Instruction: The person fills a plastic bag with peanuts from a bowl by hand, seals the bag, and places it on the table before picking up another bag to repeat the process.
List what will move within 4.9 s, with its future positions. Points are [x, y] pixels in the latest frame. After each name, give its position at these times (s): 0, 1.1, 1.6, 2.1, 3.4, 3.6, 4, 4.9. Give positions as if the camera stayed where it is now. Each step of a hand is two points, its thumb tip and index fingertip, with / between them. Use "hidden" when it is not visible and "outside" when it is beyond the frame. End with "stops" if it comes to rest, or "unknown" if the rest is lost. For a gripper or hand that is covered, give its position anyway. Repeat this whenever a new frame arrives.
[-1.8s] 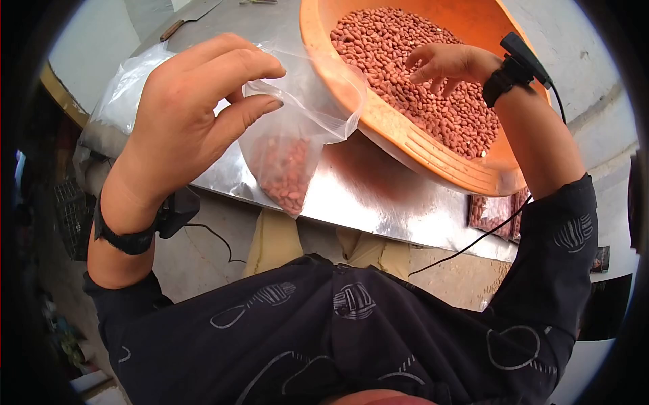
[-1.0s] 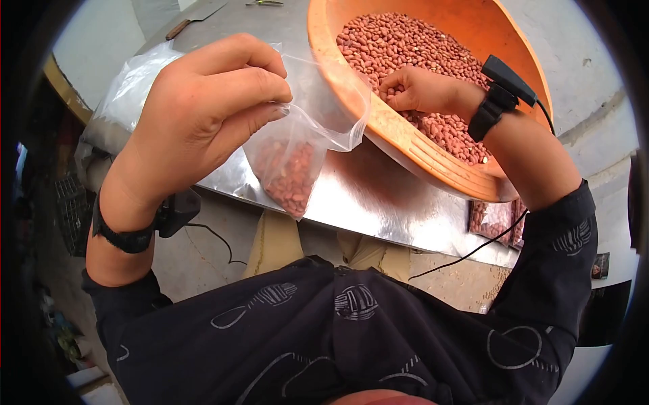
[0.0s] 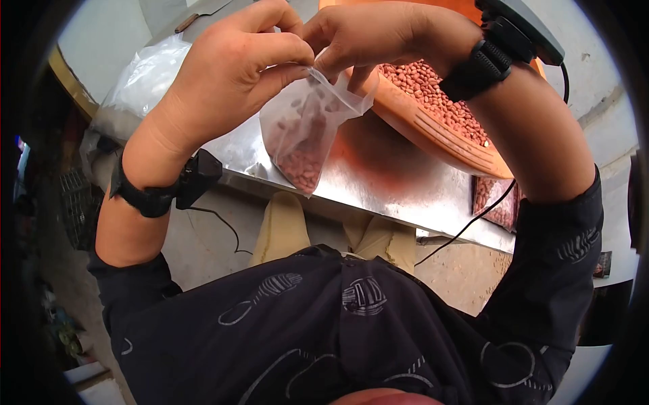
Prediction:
clear plastic zip bag of peanuts: [305, 122] [320, 103] [314, 109] [301, 125] [322, 93] [321, 92] [319, 99] [307, 121]
left hand: [296, 73]/[306, 60] [300, 71]/[311, 61] [308, 67]/[316, 57] [307, 66]/[309, 58] [281, 75]/[292, 64] [284, 74]/[292, 64] [286, 75]/[296, 66] [294, 73]/[305, 64]
right hand: [290, 79]/[298, 80] [392, 97]/[385, 93] [377, 23]/[376, 24] [296, 76]/[301, 74] [446, 101]/[445, 76] [411, 99]/[406, 80] [404, 110]/[391, 98] [321, 71]/[317, 66]

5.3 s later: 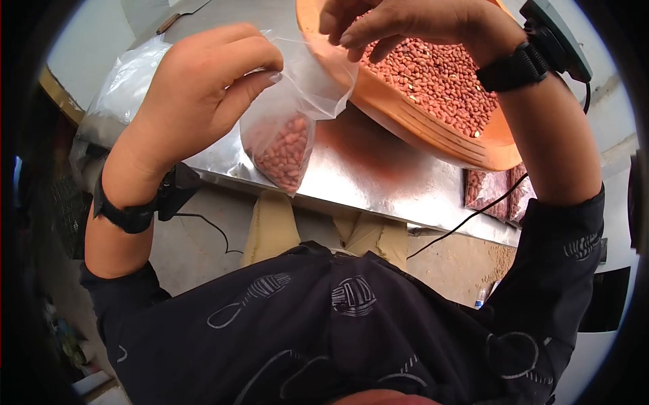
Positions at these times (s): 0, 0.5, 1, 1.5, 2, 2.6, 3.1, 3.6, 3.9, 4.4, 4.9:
clear plastic zip bag of peanuts: [290, 116] [304, 102] [306, 102] [307, 93] [305, 97] [300, 104] [296, 110] [295, 111] [300, 99] [302, 83] [299, 88]
left hand: [254, 73]/[266, 64] [262, 82]/[273, 71] [259, 87]/[273, 74] [262, 84]/[276, 70] [259, 90]/[276, 74] [266, 87]/[276, 77] [261, 79]/[275, 70] [257, 80]/[272, 68] [251, 87]/[267, 73] [254, 88]/[270, 68] [257, 86]/[268, 71]
right hand: [345, 45]/[331, 41] [490, 133]/[476, 114] [423, 97]/[414, 86] [422, 106]/[401, 85] [413, 104]/[405, 93] [398, 93]/[400, 94] [337, 22]/[342, 26] [310, 38]/[312, 43] [423, 59]/[418, 49] [432, 64]/[415, 37] [405, 80]/[403, 60]

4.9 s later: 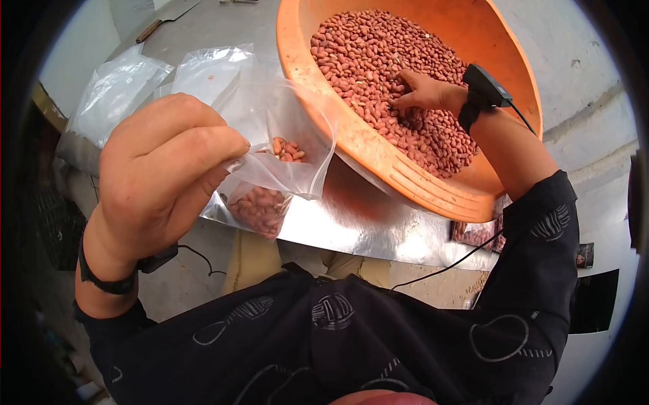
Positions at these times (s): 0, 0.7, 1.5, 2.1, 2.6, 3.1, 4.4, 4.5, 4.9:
clear plastic zip bag of peanuts: [272, 162] [269, 186] [272, 182] [267, 159] [262, 170] [265, 194] [271, 187] [274, 181] [272, 167]
left hand: [221, 158]/[231, 144] [229, 163]/[245, 153] [224, 154]/[244, 144] [226, 170]/[235, 149] [224, 169]/[241, 151] [235, 165]/[250, 161] [228, 163]/[248, 154] [229, 165]/[246, 153] [232, 168]/[251, 153]
right hand: [396, 106]/[395, 81] [402, 105]/[408, 109] [366, 49]/[358, 45] [401, 79]/[388, 45] [368, 96]/[364, 79] [396, 72]/[392, 71] [388, 44]/[384, 41] [409, 64]/[408, 61] [366, 69]/[372, 71]

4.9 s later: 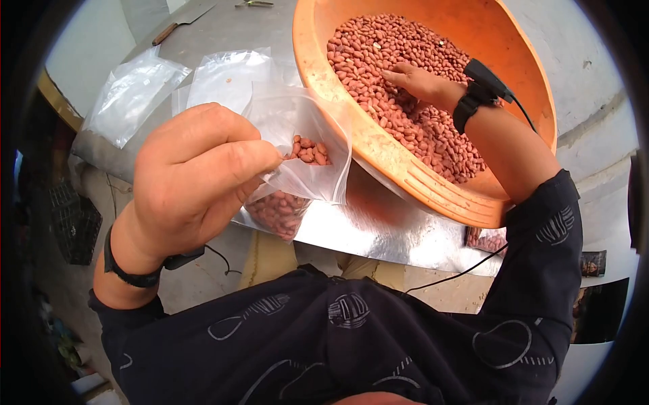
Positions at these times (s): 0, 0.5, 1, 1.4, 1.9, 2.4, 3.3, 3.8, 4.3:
clear plastic zip bag of peanuts: [291, 169] [283, 188] [270, 208] [265, 222] [279, 197] [286, 183] [274, 211] [268, 219] [284, 187]
left hand: [252, 170]/[271, 155] [253, 169]/[268, 159] [255, 162]/[266, 158] [253, 160]/[266, 153] [247, 171]/[266, 161] [256, 161]/[274, 149] [273, 145]/[281, 141] [257, 149]/[266, 142] [251, 153]/[257, 138]
right hand: [382, 73]/[388, 75] [371, 82]/[375, 84] [346, 50]/[347, 56] [262, 155]/[273, 151] [433, 122]/[430, 102] [356, 103]/[353, 94] [263, 142]/[272, 120] [268, 135]/[269, 130] [443, 145]/[437, 115]

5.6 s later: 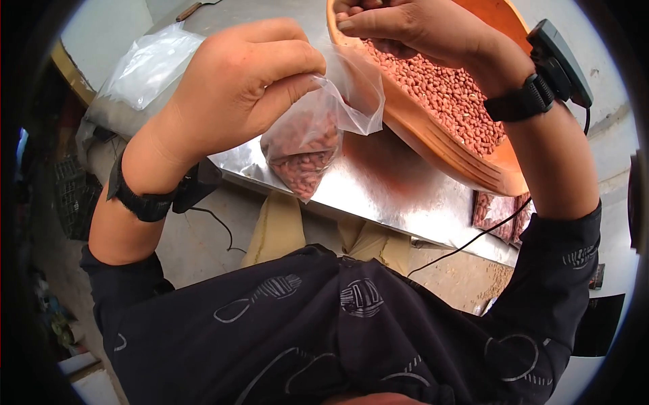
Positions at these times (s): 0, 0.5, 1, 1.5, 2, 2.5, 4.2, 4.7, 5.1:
clear plastic zip bag of peanuts: [314, 125] [305, 142] [315, 120] [316, 111] [310, 118] [308, 124] hidden [310, 115] [306, 122]
left hand: [303, 76]/[312, 68] [301, 80]/[308, 72] [285, 89]/[301, 67] [277, 77]/[291, 54] [283, 75]/[303, 65] [283, 74]/[301, 64] unknown
right hand: [336, 30]/[335, 34] [305, 94]/[311, 87] [448, 123]/[441, 92] [391, 90]/[386, 69] [393, 58]/[393, 56] [407, 38]/[407, 39] [378, 80]/[371, 57] [363, 54]/[365, 56] [385, 17]/[387, 22]

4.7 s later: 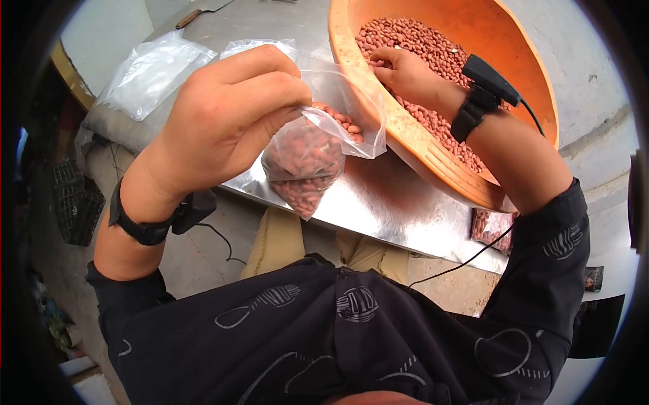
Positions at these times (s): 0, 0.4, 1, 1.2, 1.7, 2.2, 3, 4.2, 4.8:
clear plastic zip bag of peanuts: [314, 143] [310, 150] [310, 162] [313, 159] [314, 144] [315, 142] [309, 162] hidden [311, 146]
right hand: [365, 69]/[367, 70] [388, 32]/[390, 38] [306, 111]/[311, 100] [352, 69]/[346, 68] [413, 130]/[415, 103] [368, 66]/[366, 59] [316, 75]/[315, 79] [383, 99]/[378, 82] [384, 39]/[385, 45]

